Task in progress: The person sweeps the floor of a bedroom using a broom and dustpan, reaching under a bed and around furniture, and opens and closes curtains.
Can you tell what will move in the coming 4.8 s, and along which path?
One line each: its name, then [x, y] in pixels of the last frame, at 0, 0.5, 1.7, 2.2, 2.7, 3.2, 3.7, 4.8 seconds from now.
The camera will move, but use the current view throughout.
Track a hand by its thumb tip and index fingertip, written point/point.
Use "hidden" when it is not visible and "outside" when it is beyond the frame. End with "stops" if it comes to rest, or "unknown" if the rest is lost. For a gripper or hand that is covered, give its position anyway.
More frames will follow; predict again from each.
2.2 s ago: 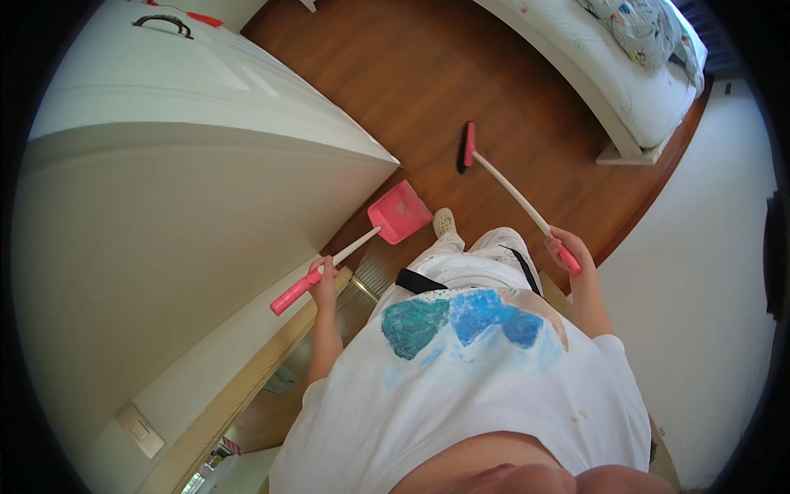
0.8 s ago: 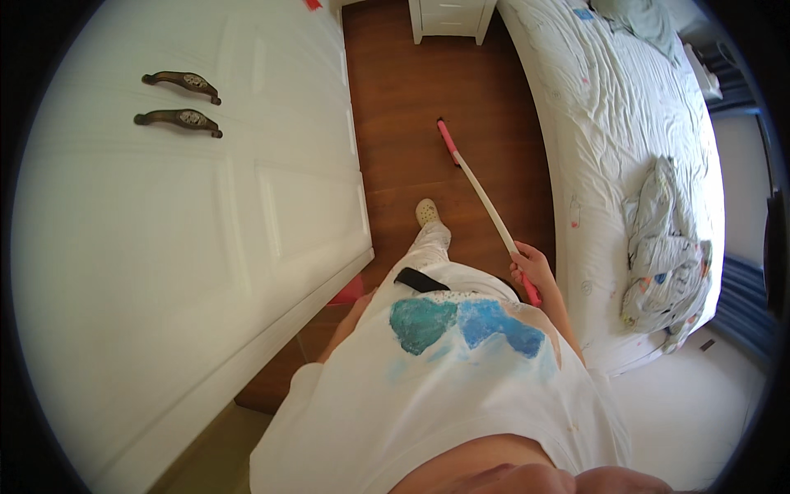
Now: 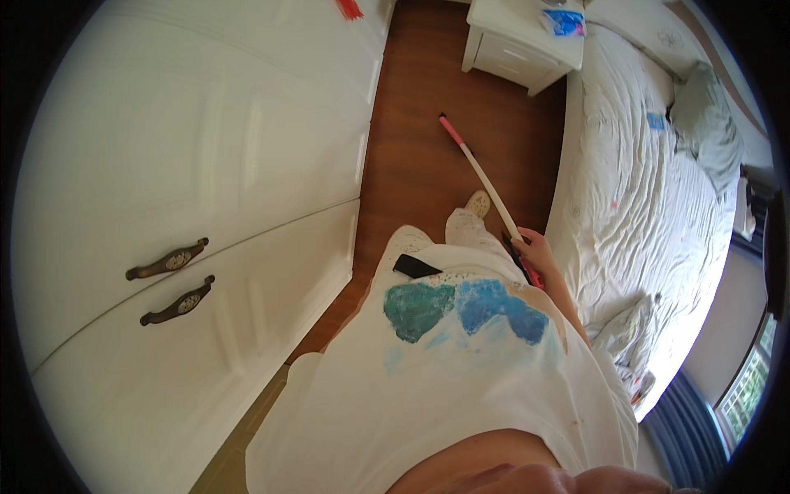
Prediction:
pink broom with white handle: [486, 184] [472, 128] [451, 52] [444, 47] [440, 71] [436, 119] [465, 90] [429, 204]
left hand: [357, 304]/[354, 300] [380, 281]/[375, 280] [440, 198]/[431, 194] [444, 191]/[445, 180] [432, 181]/[434, 177] [439, 189]/[438, 184] [453, 214]/[452, 205] [450, 293]/[448, 286]
right hand: [513, 242]/[515, 229] [512, 168]/[512, 159] [488, 71]/[484, 67] [472, 72]/[469, 65] [499, 91]/[493, 87] [495, 132]/[486, 123] [496, 117]/[492, 110] [486, 226]/[478, 214]

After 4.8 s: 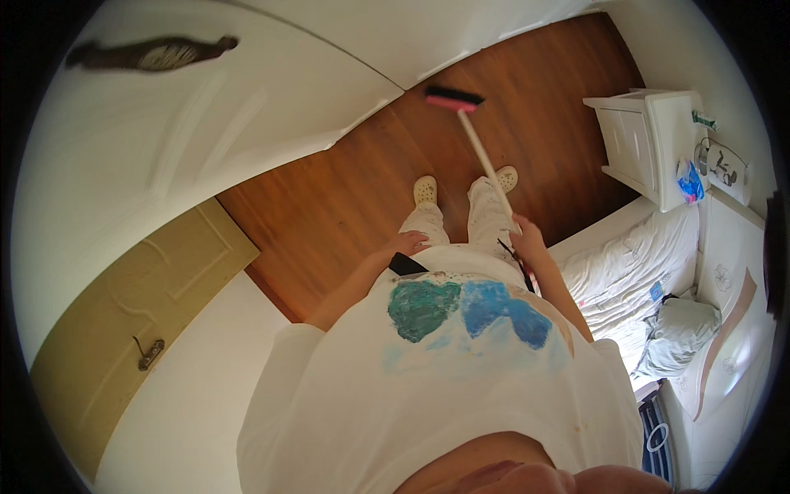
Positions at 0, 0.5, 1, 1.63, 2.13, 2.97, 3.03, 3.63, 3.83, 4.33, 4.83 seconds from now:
pink broom with white handle: [485, 163] [415, 166] [395, 207] [478, 192] [466, 227] [594, 209] [599, 211] [603, 216] [606, 205] stops
white nightstand: [648, 144] [648, 144] [648, 144] [648, 144] [648, 144] [648, 144] [648, 144] [648, 144] [648, 144] [644, 145] [633, 119]
left hand: [422, 247]/[426, 238] [414, 250]/[417, 244] [418, 254]/[421, 248] [417, 254]/[420, 249] [419, 244]/[423, 242] [486, 170]/[480, 162] [497, 160]/[491, 154] [615, 94]/[605, 93] [639, 90]/[630, 86] [645, 108]/[634, 100] [628, 78]/[618, 75]
right hand: [513, 232]/[514, 214] [467, 213]/[463, 197] [451, 242]/[445, 227] [509, 258]/[511, 241] [500, 283]/[504, 270] [584, 260]/[587, 251] [584, 266]/[586, 258] [571, 272]/[573, 270] [584, 255]/[582, 254] [589, 236]/[587, 237] [599, 242]/[598, 242]

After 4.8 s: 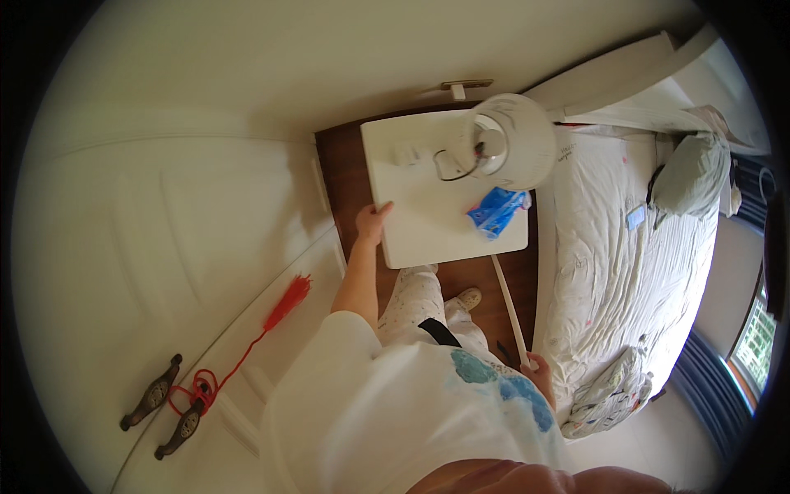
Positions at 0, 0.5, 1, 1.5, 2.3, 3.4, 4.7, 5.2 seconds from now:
pink broom with white handle: [509, 303] [522, 292] [513, 199] [508, 286] [508, 240] [509, 366] [487, 375] [491, 349]
white nightstand: [442, 191] [387, 200] [379, 202] [379, 198] [379, 198] [379, 198] hidden hidden
left hand: [390, 204]/[386, 208] [317, 216]/[321, 220] [308, 228]/[300, 233] [352, 264]/[337, 257] [379, 282]/[373, 273] [424, 291]/[420, 283] [520, 252]/[518, 244] [516, 277]/[516, 269]
right hand: [523, 365]/[528, 352] [543, 375]/[547, 366] [536, 269]/[538, 254] [533, 355]/[534, 342] [522, 309]/[523, 298] [487, 416]/[486, 407] [451, 396]/[451, 389] [444, 384]/[445, 373]

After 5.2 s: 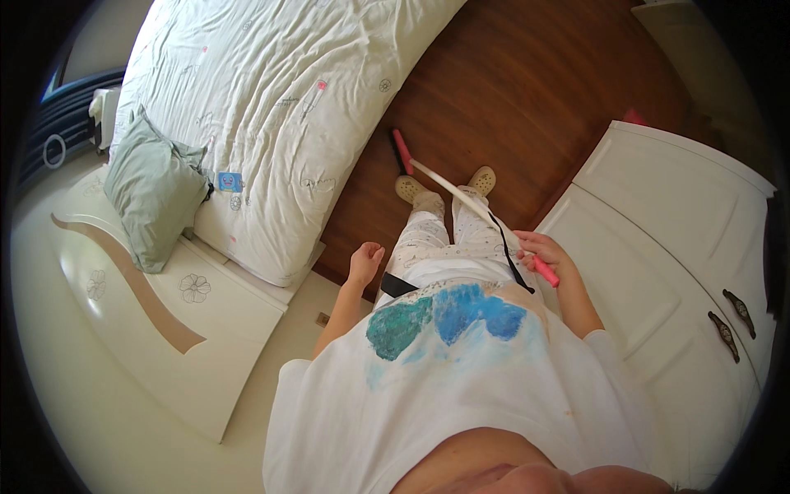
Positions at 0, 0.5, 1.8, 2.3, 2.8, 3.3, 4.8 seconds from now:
pink broom with white handle: [459, 195] [545, 136] [525, 196] [522, 202] [567, 123] [571, 141] [597, 117]
left hand: [381, 249]/[377, 247] [403, 237]/[398, 235] [412, 226]/[407, 219] [440, 213]/[433, 206] [451, 174]/[448, 166] [461, 143]/[462, 145] [525, 145]/[520, 140]
right hand: [526, 239]/[518, 231] [565, 199]/[564, 186] [517, 261]/[525, 250] [521, 277]/[530, 259] [555, 190]/[563, 176] [569, 200]/[571, 191] [603, 177]/[602, 167]

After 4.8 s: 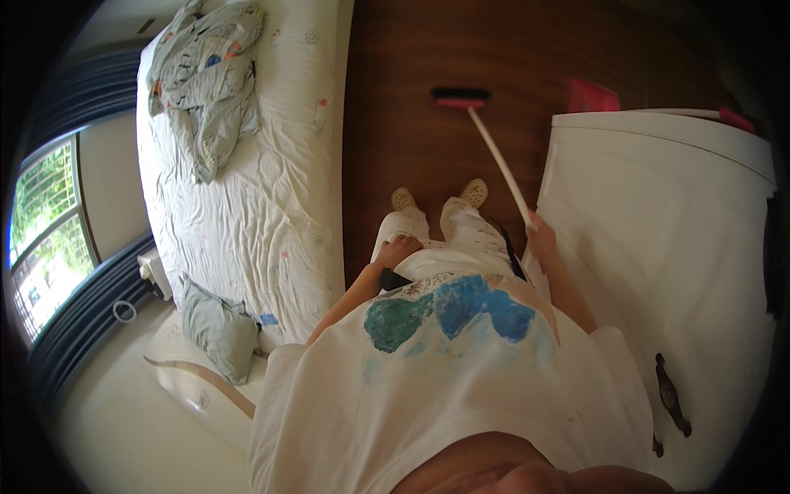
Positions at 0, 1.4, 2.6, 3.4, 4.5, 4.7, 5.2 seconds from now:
pink broom with white handle: [501, 163] [400, 93] [378, 26] [446, 22] [485, 84] [485, 49] [545, 65]
left hand: [419, 258]/[420, 249] [387, 221]/[393, 216] [388, 139]/[392, 132] [342, 103]/[350, 103] [367, 107]/[371, 106] [371, 106]/[373, 106] [386, 106]/[386, 103]
right hand: [527, 228]/[527, 213] [454, 116]/[448, 113] [414, 24]/[408, 30] [483, 84]/[485, 78] [500, 151]/[506, 148] [501, 122]/[503, 119] [535, 125]/[538, 121]

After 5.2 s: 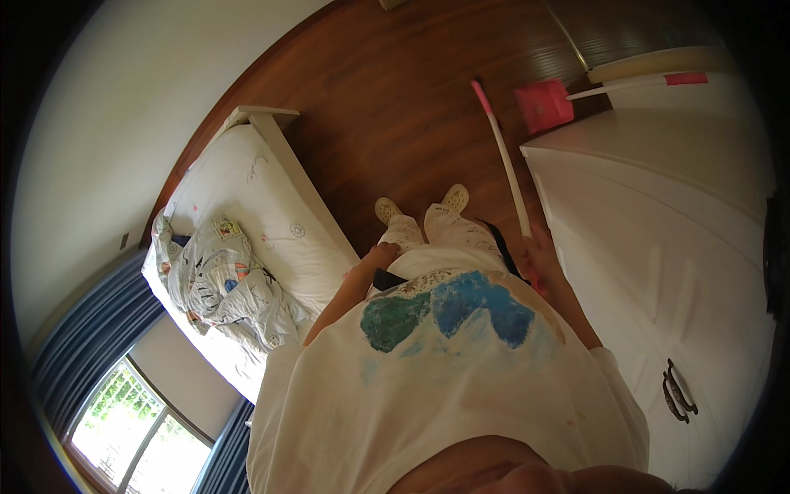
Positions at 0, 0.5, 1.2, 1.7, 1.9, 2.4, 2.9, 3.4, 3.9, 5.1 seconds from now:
pink broom with white handle: [507, 164] [456, 118] [413, 102] [402, 125] [367, 94] [434, 92] [531, 46] [486, 60] [490, 41] [501, 16]
left hand: [401, 257]/[398, 250] [403, 237]/[401, 227] [368, 215]/[374, 210] [368, 193]/[373, 189] [361, 194]/[366, 194] [382, 146]/[382, 144] [402, 112]/[399, 112] [395, 99]/[391, 105] [382, 87]/[377, 87] [428, 2]/[428, 3]
right hand: [526, 237]/[526, 225] [495, 161]/[485, 160] [458, 145]/[455, 132] [464, 164]/[463, 161] [417, 124]/[415, 115] [490, 140]/[491, 134] [557, 96]/[557, 94] [514, 111]/[515, 104] [524, 98]/[519, 95] [528, 85]/[526, 82]

